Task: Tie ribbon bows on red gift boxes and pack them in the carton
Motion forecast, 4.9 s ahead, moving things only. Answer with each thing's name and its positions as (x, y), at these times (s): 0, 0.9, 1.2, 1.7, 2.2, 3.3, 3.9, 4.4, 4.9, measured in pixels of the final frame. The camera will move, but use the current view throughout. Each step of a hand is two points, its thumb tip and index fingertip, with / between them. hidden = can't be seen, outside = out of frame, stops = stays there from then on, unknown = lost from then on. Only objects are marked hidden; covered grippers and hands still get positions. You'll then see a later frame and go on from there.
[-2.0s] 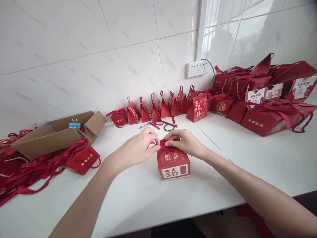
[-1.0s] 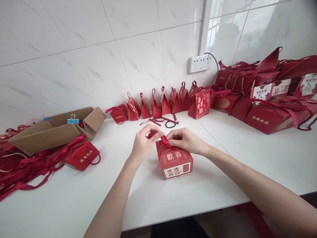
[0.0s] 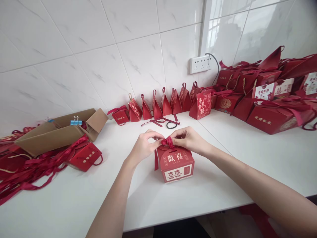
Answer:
left hand: (165, 140)/(165, 140) (168, 140)/(166, 145) (169, 138)/(171, 144) (167, 136)/(167, 140) (171, 139)/(167, 139) (166, 135)/(161, 140) (167, 140)/(160, 144) (164, 153)/(159, 156) (160, 152)/(157, 156)
right hand: (166, 144)/(167, 145) (169, 141)/(170, 143) (169, 139)/(171, 142) (170, 138)/(172, 140) (170, 138)/(173, 141) (171, 140)/(174, 141) (174, 140)/(174, 144) (180, 147)/(182, 152) (186, 146)/(187, 154)

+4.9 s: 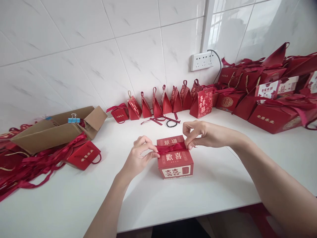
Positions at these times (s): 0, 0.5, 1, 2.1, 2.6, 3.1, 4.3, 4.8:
left hand: (160, 151)/(157, 155) (150, 141)/(147, 161) (160, 147)/(153, 158) (163, 152)/(155, 159) (160, 154)/(162, 150) (159, 153)/(172, 147) stops
right hand: (186, 146)/(188, 153) (184, 137)/(202, 152) (187, 155)/(199, 156) (158, 144)/(160, 145) (175, 129)/(182, 135) (186, 138)/(195, 141) (181, 145)/(189, 150) (179, 148)/(184, 149)

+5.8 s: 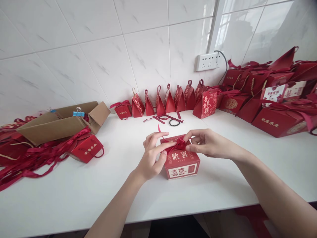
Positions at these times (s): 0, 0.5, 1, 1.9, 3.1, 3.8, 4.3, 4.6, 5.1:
red gift box with cream label and ribbon bow: (181, 158) (181, 158) (182, 160) (181, 158) (180, 158) (180, 158) (180, 157) (181, 157) (181, 145)
left hand: (164, 151)/(176, 144) (163, 150)/(176, 144) (166, 152)/(177, 147) (163, 150)/(166, 143) (167, 148)/(159, 157) (165, 148)/(159, 156) (165, 148)/(157, 156) (164, 148)/(157, 156) (165, 141)/(161, 130)
right hand: (184, 146)/(186, 146) (183, 146)/(192, 149) (184, 148)/(192, 161) (184, 140)/(204, 152) (185, 138)/(202, 153) (187, 139)/(189, 147) (193, 142)/(195, 151) (193, 142)/(197, 151) (210, 137)/(195, 144)

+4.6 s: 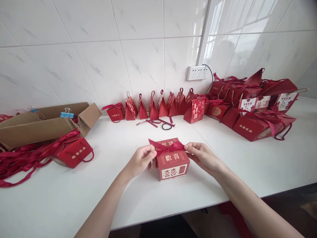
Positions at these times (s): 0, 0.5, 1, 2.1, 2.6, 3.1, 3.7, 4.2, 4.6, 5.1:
red gift box with cream label and ribbon bow: (172, 159) (173, 148) (170, 148) (166, 139) (165, 141) (165, 142) (166, 138) (169, 140) (169, 141) (168, 143)
left hand: (157, 150)/(150, 159) (158, 144)/(154, 134) (161, 136)/(159, 138) (152, 141)/(149, 138) (152, 138)/(151, 141) (154, 138)/(151, 134) (159, 138)/(153, 144) (159, 138)/(152, 148) (161, 137)/(154, 145) (167, 145)/(160, 130)
right hand: (184, 145)/(187, 153) (198, 140)/(185, 147) (178, 159)/(175, 125) (172, 149)/(168, 130) (172, 149)/(166, 133) (174, 152)/(166, 133) (177, 135)/(179, 140) (178, 131)/(181, 139) (177, 134)/(181, 139) (177, 135)/(181, 139)

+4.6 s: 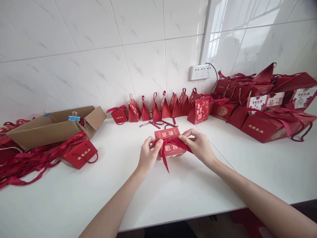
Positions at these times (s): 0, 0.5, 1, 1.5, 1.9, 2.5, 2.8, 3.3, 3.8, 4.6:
red gift box with cream label and ribbon bow: (170, 143) (170, 145) (171, 148) (168, 147) (168, 147) (168, 147) (169, 148) (170, 149) (170, 148) (172, 144)
left hand: (162, 139)/(156, 147) (168, 147)/(161, 131) (167, 151)/(162, 134) (165, 150)/(159, 134) (169, 146)/(158, 135) (169, 147)/(157, 136) (171, 149)/(158, 138) (171, 149)/(159, 139) (172, 150)/(159, 139) (162, 142)/(156, 148)
right hand: (178, 135)/(183, 141) (178, 136)/(183, 141) (179, 136)/(187, 143) (183, 137)/(184, 140) (181, 158)/(191, 165) (181, 150)/(189, 154) (178, 143)/(185, 150) (181, 137)/(183, 142) (176, 165)/(175, 129) (176, 159)/(178, 124)

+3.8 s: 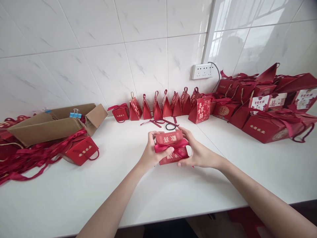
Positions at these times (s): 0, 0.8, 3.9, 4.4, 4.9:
left hand: (173, 148)/(161, 137) (163, 141)/(157, 146) (288, 174)/(298, 168) (261, 185)/(263, 174) (97, 157)/(65, 153)

